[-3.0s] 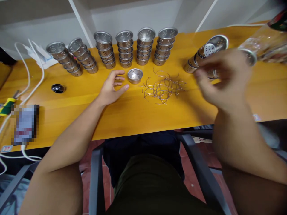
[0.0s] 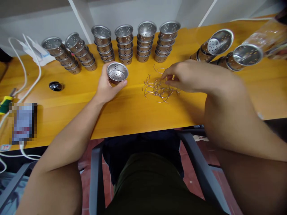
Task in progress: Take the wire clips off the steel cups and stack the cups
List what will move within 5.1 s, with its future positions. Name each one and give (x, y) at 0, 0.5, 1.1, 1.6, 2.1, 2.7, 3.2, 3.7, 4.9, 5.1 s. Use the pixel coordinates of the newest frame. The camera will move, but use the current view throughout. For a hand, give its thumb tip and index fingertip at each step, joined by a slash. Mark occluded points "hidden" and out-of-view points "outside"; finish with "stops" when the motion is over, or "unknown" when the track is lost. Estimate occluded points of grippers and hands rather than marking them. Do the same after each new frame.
perforated steel cup: (117, 73) (118, 75) (118, 74) (124, 79) (125, 79) (129, 82) (129, 82) (130, 83) (126, 83) (126, 83)
curved wire clip: hidden hidden (156, 70) (141, 65) (135, 65) (133, 73) (133, 74) (131, 80) (126, 86) (126, 86)
left hand: (127, 82)/(116, 63) (127, 84)/(117, 64) (126, 87)/(117, 66) (130, 91)/(123, 74) (130, 87)/(124, 74) (134, 93)/(129, 74) (136, 94)/(129, 75) (142, 98)/(128, 77) (136, 95)/(129, 76) (135, 96)/(128, 76)
right hand: (164, 81)/(166, 84) (157, 81)/(156, 82) (155, 79)/(157, 76) (137, 68)/(136, 66) (134, 66)/(130, 63) (131, 67)/(127, 68) (128, 69)/(126, 69) (130, 74)/(130, 79) (128, 91)/(134, 85) (129, 92)/(135, 86)

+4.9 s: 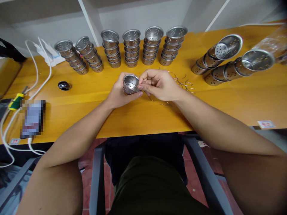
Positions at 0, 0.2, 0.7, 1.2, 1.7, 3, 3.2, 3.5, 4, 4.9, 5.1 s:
perforated steel cup: (131, 84) (131, 84) (131, 84) (129, 81) (129, 81) (128, 82) (130, 83) (132, 85) (136, 93) (134, 89) (132, 87)
curved wire clip: (132, 88) (132, 87) (132, 87) (130, 83) (129, 81) (129, 82) (130, 83) (133, 85) (134, 87) (135, 90) (133, 87)
left hand: (141, 96)/(134, 77) (140, 98)/(134, 78) (140, 98)/(135, 77) (137, 93)/(130, 72) (138, 93)/(129, 73) (135, 96)/(130, 73) (139, 96)/(131, 75) (140, 98)/(134, 76) (144, 107)/(138, 87) (141, 105)/(138, 85) (138, 101)/(135, 81)
right hand: (134, 92)/(139, 87) (135, 93)/(140, 87) (135, 95)/(138, 89) (141, 83)/(135, 79) (141, 88)/(132, 84) (138, 91)/(131, 88) (138, 92)/(133, 89) (139, 91)/(136, 88) (135, 90)/(129, 90) (139, 88)/(133, 86) (142, 89)/(137, 88)

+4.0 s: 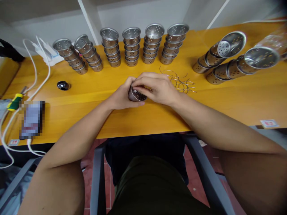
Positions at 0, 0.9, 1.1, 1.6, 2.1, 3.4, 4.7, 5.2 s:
perforated steel cup: (136, 93) (134, 89) (131, 86) (128, 82) (130, 85) (201, 47) (188, 52) (194, 51)
curved wire clip: (134, 87) (135, 90) (133, 86) (128, 85) (131, 86) hidden hidden hidden
left hand: (144, 107)/(138, 87) (141, 105)/(138, 85) (139, 101)/(135, 81) (135, 97)/(130, 75) (140, 99)/(133, 78) (134, 91)/(130, 79) (134, 91)/(133, 81) (133, 91)/(133, 82)
right hand: (135, 90)/(130, 90) (139, 87)/(134, 86) (142, 89)/(137, 88) (140, 94)/(135, 87) (139, 98)/(135, 92) (198, 40)/(202, 41) (188, 56)/(191, 53) (191, 41)/(195, 36)

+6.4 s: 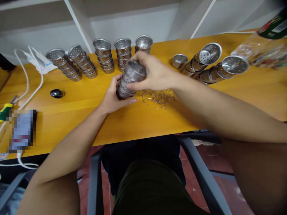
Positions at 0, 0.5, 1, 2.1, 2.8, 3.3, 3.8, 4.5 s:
perforated steel cup: (135, 71) (132, 77) (133, 82) (129, 90) (128, 92) (127, 93) stops
perforated steel cup: (130, 79) (127, 83) (127, 89) (122, 98) (103, 75) (126, 85) (129, 111) (125, 111)
perforated steel cup: (126, 85) (123, 88) (122, 92) (122, 102) (105, 85) (118, 87) (102, 75) (127, 78)
perforated steel cup: (124, 90) (120, 91) (120, 95) (123, 107) (107, 90) (106, 87) (105, 85) (113, 85)
perforated steel cup: (121, 95) (118, 95) (118, 98) (125, 110) (109, 94) (108, 92) (107, 89) hidden
left hand: (136, 102)/(126, 79) (135, 98)/(125, 87) (134, 103)/(128, 88) (133, 110)/(131, 94) (111, 78)/(105, 73) (126, 97)/(121, 78) (116, 80)/(98, 68) (127, 95)/(113, 69)
right hand: (125, 88)/(130, 67) (120, 93)/(123, 73) (123, 90)/(122, 78) (120, 94)/(122, 86) (126, 100)/(122, 79) (117, 96)/(115, 74) (128, 117)/(119, 107) (121, 92)/(118, 65)

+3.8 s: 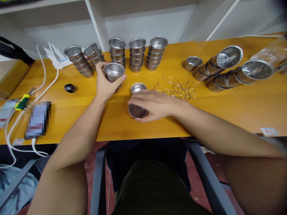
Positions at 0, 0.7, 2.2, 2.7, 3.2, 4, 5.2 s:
perforated steel cup: (114, 72) (140, 76) (121, 100) stops
perforated steel cup: (115, 82) (124, 82) (135, 62) (147, 76) (147, 79) stops
perforated steel cup: (117, 87) hidden (115, 73) (116, 83) (116, 84) (129, 80) (124, 79)
curved wire clip: hidden hidden hidden hidden hidden (165, 92) (164, 71)
left hand: (127, 78)/(110, 65) (137, 93)/(125, 67) (127, 84)/(117, 68) (119, 90)/(113, 75) (120, 92)/(116, 75) (138, 93)/(126, 71) (138, 87)/(125, 68)
right hand: (136, 116)/(128, 105) (132, 90)/(131, 62) (125, 70)/(122, 56) (142, 82)/(140, 73) (172, 89)/(171, 89) (168, 91)/(168, 91) (156, 63)/(158, 67)

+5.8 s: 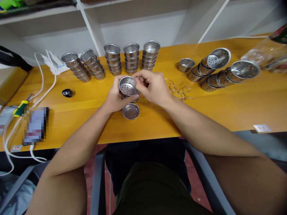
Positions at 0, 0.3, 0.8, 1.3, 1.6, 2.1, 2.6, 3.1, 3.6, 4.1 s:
curved wire clip: (134, 82) (134, 83) (132, 87) (133, 84) (134, 85) (133, 85) (134, 85) (129, 89) stops
left hand: (139, 98)/(128, 76) (138, 103)/(128, 78) (136, 102)/(129, 81) (139, 105)/(129, 81) (140, 107)/(130, 80) (140, 108)/(128, 80) (142, 107)/(130, 80) (132, 98)/(128, 84) (137, 102)/(128, 80) (135, 100)/(125, 79)
right hand: (130, 83)/(128, 80) (131, 80)/(131, 81) (130, 83)/(132, 85) (134, 81)/(132, 84) (133, 82)/(133, 84) (131, 81)/(134, 84) (133, 80)/(133, 83) (129, 95)/(134, 89) (127, 100)/(134, 91) (127, 94)/(131, 83)

